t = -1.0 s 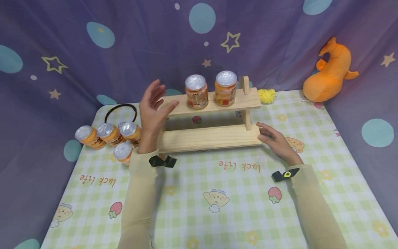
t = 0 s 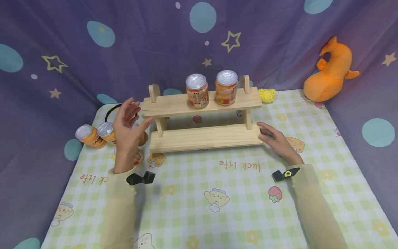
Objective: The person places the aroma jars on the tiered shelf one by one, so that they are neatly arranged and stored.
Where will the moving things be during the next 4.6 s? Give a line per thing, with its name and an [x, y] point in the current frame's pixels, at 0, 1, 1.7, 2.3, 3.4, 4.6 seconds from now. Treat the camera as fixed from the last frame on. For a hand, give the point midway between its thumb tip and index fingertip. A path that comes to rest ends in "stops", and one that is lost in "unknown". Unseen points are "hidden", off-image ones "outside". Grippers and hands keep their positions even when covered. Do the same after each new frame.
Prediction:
orange aroma jar with foil lid: [137, 158] [137, 158] [137, 158] [127, 153] [128, 153] [126, 147]
left hand: [137, 108] [107, 129] [113, 144] [120, 149] [120, 148] [117, 142]

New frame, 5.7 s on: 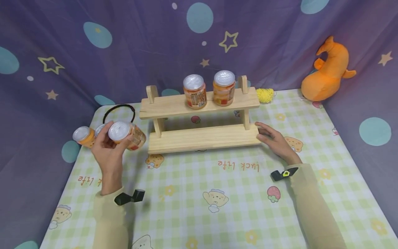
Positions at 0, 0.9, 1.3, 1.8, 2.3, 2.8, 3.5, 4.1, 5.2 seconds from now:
orange aroma jar with foil lid: [125, 136] [135, 121] [141, 115] [150, 107] [157, 101] [161, 97] [165, 95] stops
left hand: [118, 129] [129, 113] [135, 106] [144, 98] [150, 90] [154, 86] [159, 84] [160, 84] [131, 88]

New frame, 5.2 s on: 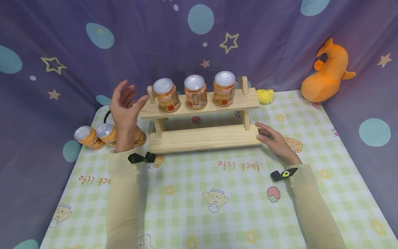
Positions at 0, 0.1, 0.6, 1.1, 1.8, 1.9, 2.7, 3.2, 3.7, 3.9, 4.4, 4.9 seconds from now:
left hand: [132, 88] [127, 90] [109, 100] [92, 109] [68, 121] [66, 123] [67, 130] [75, 130] [82, 131] [83, 131] [83, 131] [77, 132]

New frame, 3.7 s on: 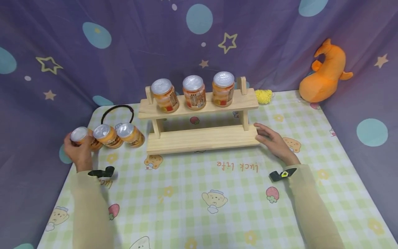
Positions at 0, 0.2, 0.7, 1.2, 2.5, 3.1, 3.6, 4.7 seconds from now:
orange aroma jar with foil lid: [86, 139] [86, 139] [87, 139] [82, 140] [67, 131] [90, 130] [110, 131] [146, 131]
left hand: [79, 132] [80, 132] [79, 133] [73, 133] [57, 123] [78, 122] [101, 123] [139, 124]

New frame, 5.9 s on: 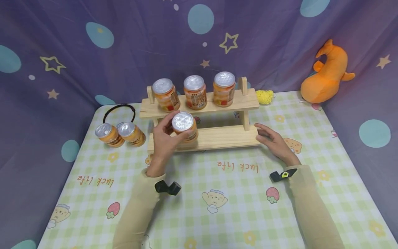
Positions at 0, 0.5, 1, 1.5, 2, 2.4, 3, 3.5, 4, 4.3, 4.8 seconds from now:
orange aroma jar with foil lid: [185, 127] [200, 128] [214, 130] [224, 130] [230, 129] stops
left hand: [181, 121] [197, 121] [212, 124] [223, 123] [229, 121] [229, 122] [227, 122] [216, 121] [200, 122] [186, 122] [162, 125]

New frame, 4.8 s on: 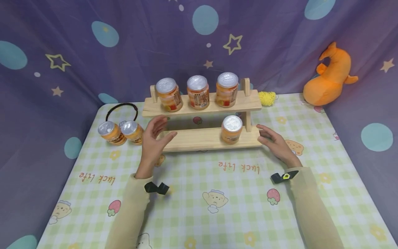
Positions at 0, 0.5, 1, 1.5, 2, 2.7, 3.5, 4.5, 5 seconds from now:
orange aroma jar with foil lid: [112, 133] [112, 133] [112, 133] [112, 133] [112, 133] [111, 133] [103, 135] [96, 132] [103, 130]
left hand: [165, 124] [137, 124] [106, 123] [93, 124] [101, 126] [105, 127] [94, 129] [87, 125] [94, 123]

